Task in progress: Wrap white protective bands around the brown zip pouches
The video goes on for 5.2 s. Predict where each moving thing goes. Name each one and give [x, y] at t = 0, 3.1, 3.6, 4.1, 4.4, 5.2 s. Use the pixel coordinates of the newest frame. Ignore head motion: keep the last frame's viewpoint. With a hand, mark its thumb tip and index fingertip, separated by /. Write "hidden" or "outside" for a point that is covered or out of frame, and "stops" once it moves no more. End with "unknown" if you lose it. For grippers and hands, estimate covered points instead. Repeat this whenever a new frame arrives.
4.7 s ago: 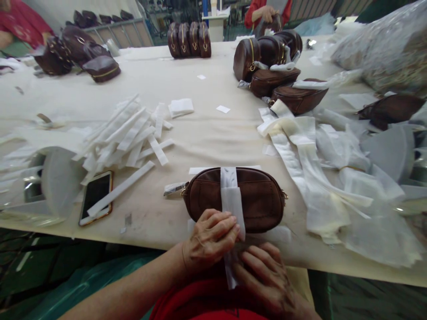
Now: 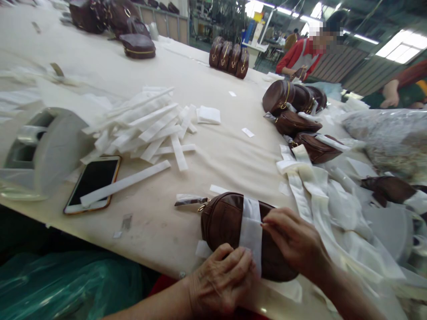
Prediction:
brown zip pouch: [248, 236] hidden hidden [265, 205] [259, 209] [259, 209]
wide white protective band: [251, 233] hidden hidden [268, 205] [263, 208] [263, 208]
brown and white hang tag with string: hidden hidden outside [347, 263] [278, 263] hidden
right hand: [262, 228]/[260, 228] outside unknown

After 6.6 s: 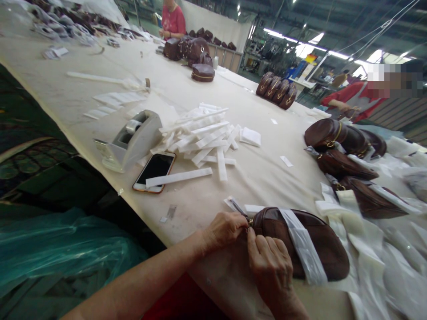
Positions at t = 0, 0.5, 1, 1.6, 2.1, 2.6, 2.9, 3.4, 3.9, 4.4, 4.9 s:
brown and white hang tag with string: hidden [241, 270] [238, 269] [239, 266] [240, 265] [238, 256] [236, 256] [237, 249] [239, 255] [249, 247] [248, 251]
left hand: [241, 228]/[248, 232] [225, 217]/[227, 220] [227, 216]/[227, 219] [237, 225]/[243, 225] [237, 226]/[238, 230] [240, 223]/[235, 222] [238, 220]/[233, 220] [241, 224]/[235, 222] [245, 219]/[237, 219] [241, 228]/[240, 225] [243, 226]/[239, 225]
right hand: [254, 239]/[247, 232] [251, 234]/[248, 230] [244, 226]/[239, 227] [246, 225]/[239, 222] [247, 224]/[241, 221] [241, 272]/[242, 254] [229, 256]/[243, 240] [237, 252]/[243, 237] [236, 258]/[240, 236] [252, 264]/[250, 237] [245, 266]/[247, 248]

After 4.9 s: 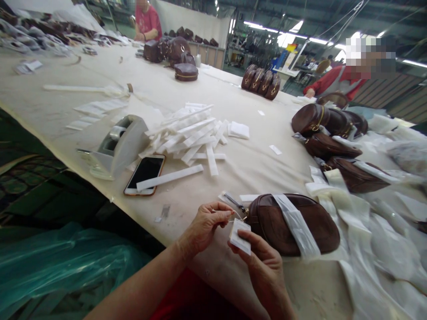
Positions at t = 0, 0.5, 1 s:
brown and white hang tag with string: [240, 236] [240, 230] [233, 225]
left hand: [234, 214]/[231, 214] [232, 231]/[230, 233] [233, 254]/[248, 245]
right hand: [238, 251]/[240, 235] [234, 238]/[233, 228] [233, 243]/[226, 226]

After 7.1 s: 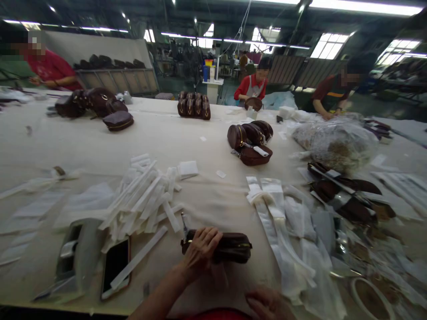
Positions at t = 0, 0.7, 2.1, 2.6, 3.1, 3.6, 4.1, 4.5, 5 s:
brown and white hang tag with string: [237, 260] [221, 272] [222, 267] [223, 267] [223, 268] [221, 269] [220, 271] [221, 271] [222, 268]
narrow white protective strip: [171, 216] [171, 216] hidden [234, 246] [218, 242] [207, 240] [207, 240] [206, 241] [220, 242]
left hand: [211, 247]/[223, 235] [207, 241]/[207, 232] unknown
right hand: [247, 304]/[245, 309] [236, 244]/[233, 237] [223, 249]/[225, 242] [229, 251]/[236, 221] [233, 251]/[224, 238] [230, 249]/[224, 233] [230, 249]/[224, 233] [232, 249]/[224, 234] [240, 250]/[235, 244]

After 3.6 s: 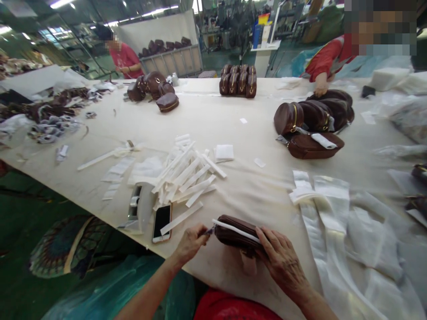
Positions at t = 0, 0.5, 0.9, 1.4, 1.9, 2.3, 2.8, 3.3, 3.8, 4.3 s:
brown zip pouch: [242, 235] [241, 236] [242, 237] [249, 238] [254, 240] [250, 235] [258, 234] [258, 233] stops
brown and white hang tag with string: [249, 264] [247, 265] [249, 265] [251, 263] [253, 264] [250, 262] [259, 263] [267, 263] [268, 260] [267, 260]
narrow white protective strip: [237, 231] [237, 231] [236, 231] [252, 239] [259, 238] [256, 235] [264, 236] [268, 236] stops
left hand: [210, 237]/[208, 237] [195, 227]/[201, 220] [211, 228]/[213, 213] [236, 239]/[241, 238] [247, 243]/[246, 238] [242, 238]/[245, 239] [249, 236]/[255, 228] [248, 233]/[254, 223] stops
right hand: [262, 247]/[257, 229] [261, 247]/[257, 229] [264, 248]/[256, 230] [275, 254]/[269, 245] [281, 250]/[275, 247] [263, 252]/[263, 236] [261, 242]/[259, 231] outside outside [329, 214]/[334, 221]

